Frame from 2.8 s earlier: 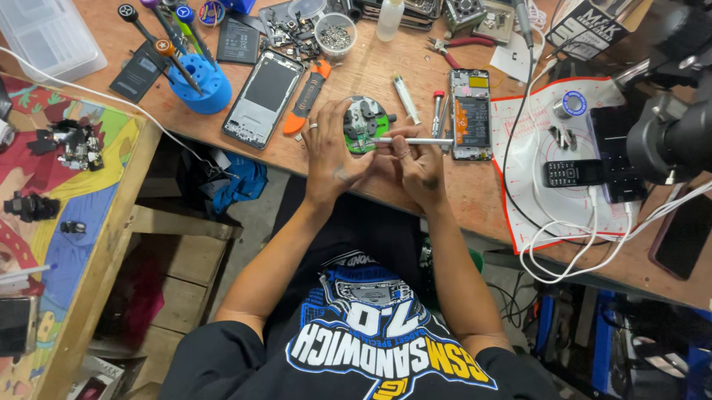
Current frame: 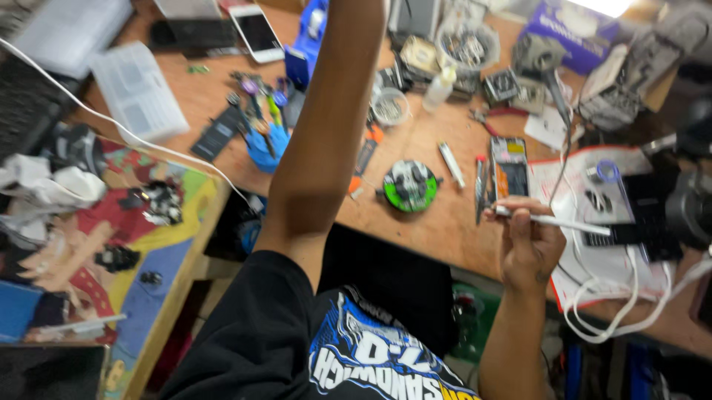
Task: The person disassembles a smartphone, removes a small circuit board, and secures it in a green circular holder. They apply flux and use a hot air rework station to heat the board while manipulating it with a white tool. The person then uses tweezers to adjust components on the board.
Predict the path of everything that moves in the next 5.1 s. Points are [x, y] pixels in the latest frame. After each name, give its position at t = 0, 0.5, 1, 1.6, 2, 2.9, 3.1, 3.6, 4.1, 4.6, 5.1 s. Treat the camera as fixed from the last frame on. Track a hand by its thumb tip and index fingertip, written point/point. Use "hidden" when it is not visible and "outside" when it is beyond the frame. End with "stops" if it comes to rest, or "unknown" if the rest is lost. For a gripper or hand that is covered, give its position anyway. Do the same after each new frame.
black hot air gun: hidden hidden [419, 153] [407, 153] [401, 148] [387, 149] [387, 149] [385, 144] [387, 147] [359, 134] [346, 138]
white-handled precision knife: [547, 220] [489, 189] [455, 184] [494, 227] [481, 231] [477, 225] [474, 224] stops
right hand: [523, 215]/[514, 204] [459, 184]/[470, 162] [408, 184]/[425, 146] [479, 212]/[471, 199] [462, 226]/[473, 220] [457, 220]/[469, 218] [455, 220]/[466, 217] stops

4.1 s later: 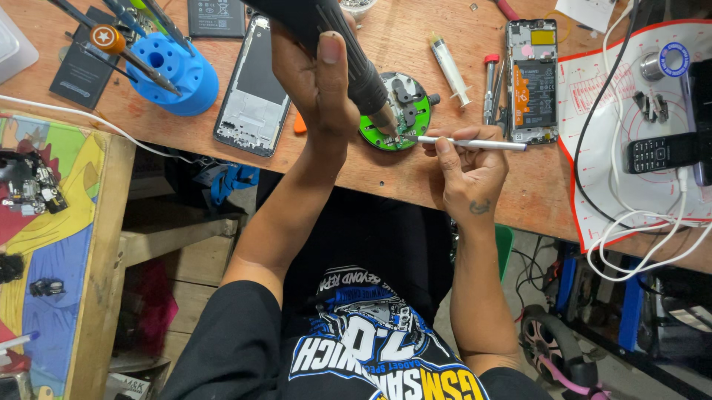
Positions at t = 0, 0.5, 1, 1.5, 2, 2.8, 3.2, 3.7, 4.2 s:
black hot air gun: [339, 42] [288, 22] [270, 32] [262, 46] [254, 46] [252, 48] [251, 52] stops
left hand: [336, 44]/[328, 13] [320, 51]/[306, 4] [301, 64]/[291, 12] [290, 73]/[283, 19] [281, 74]/[285, 25] [279, 76]/[280, 30] [281, 78]/[282, 32] stops

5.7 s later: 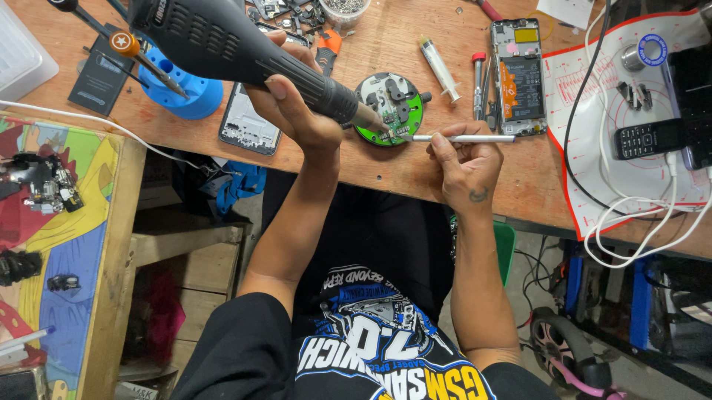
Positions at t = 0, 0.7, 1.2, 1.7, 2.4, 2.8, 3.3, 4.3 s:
black hot air gun: [251, 58] [249, 57] [246, 61] [267, 85] [258, 49] [248, 43] [249, 46] [243, 48]
white-handled precision knife: [459, 139] [443, 170] [436, 170] [426, 168] [444, 152] [433, 157] [426, 156] [412, 169]
left hand: [275, 80]/[282, 40] [274, 80]/[278, 35] [302, 97]/[282, 42] [314, 109]/[285, 57] [323, 60]/[285, 36] [321, 57]/[289, 33] [322, 58]/[288, 29] [314, 53]/[282, 34]
right hand: [437, 135]/[445, 133] [422, 155]/[431, 150] [415, 156]/[422, 149] [408, 154]/[414, 146] [422, 142]/[432, 134] [412, 146]/[419, 142] [405, 145]/[412, 142] [397, 155]/[403, 152]

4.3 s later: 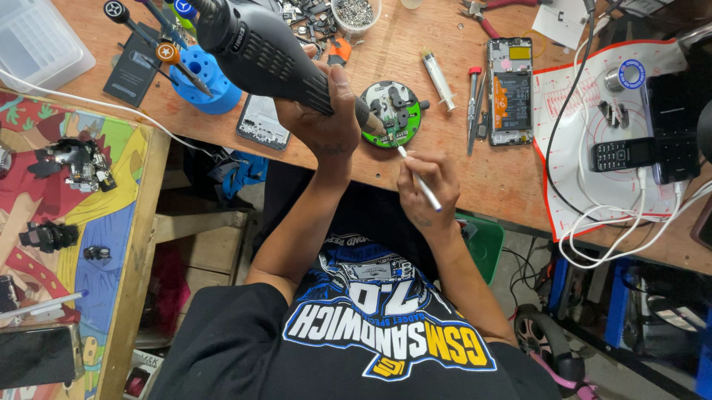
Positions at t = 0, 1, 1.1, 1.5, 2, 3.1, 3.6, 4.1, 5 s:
black hot air gun: [278, 64] [277, 66] [274, 63] [272, 65] [264, 50] [417, 47] hidden hidden [532, 65]
white-handled precision knife: [417, 176] [421, 180] [419, 180] [415, 182] [449, 157] [459, 169] stops
green circular circuit board holder: [389, 114] [389, 114] [389, 114] [389, 114] [389, 114] [389, 114] [406, 118] [394, 104] [402, 116]
left hand: [338, 72]/[312, 54] [339, 74]/[315, 56] [336, 74]/[312, 56] [334, 74]/[315, 59] [324, 58]/[298, 33] [444, 21]/[431, 5] [423, 151]/[435, 70] [430, 120]/[393, 64] [421, 148]/[407, 71]
right hand: [404, 162]/[410, 160] [407, 165]/[415, 166] [406, 165]/[414, 167] [405, 166]/[412, 166] [439, 156]/[438, 142] unknown

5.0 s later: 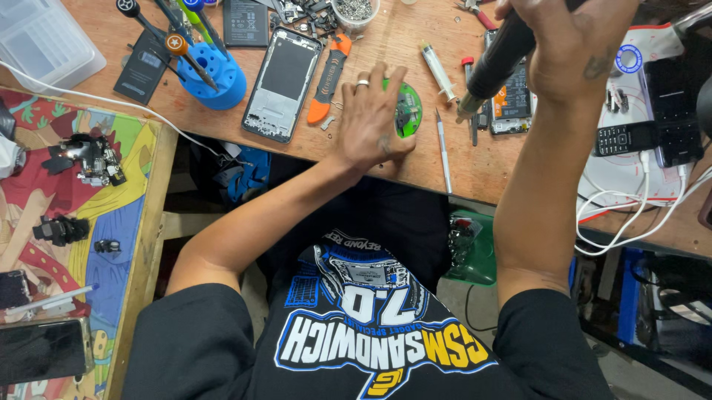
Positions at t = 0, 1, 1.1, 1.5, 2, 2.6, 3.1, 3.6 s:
black hot air gun: [506, 47] [335, 15] [322, 16] [330, 19] [313, 15] [339, 16] [362, 18] [356, 18]
metal tweezers: [474, 117] [474, 117] [474, 117] [480, 106] [446, 131] [445, 143] [428, 134] [428, 132]
left hand: [413, 141]/[396, 66] [367, 34]/[366, 14] [358, 41]/[358, 21] [371, 50]/[369, 30] [361, 45]/[361, 27] [380, 42]/[370, 22] [394, 33]/[374, 11] [389, 35]/[374, 20]
right hand: outside [494, 87]/[498, 85] [484, 98]/[491, 96] [476, 96]/[487, 102] [447, 131]/[456, 118] [447, 143]/[449, 138] [433, 138]/[433, 135] [434, 136]/[433, 134]

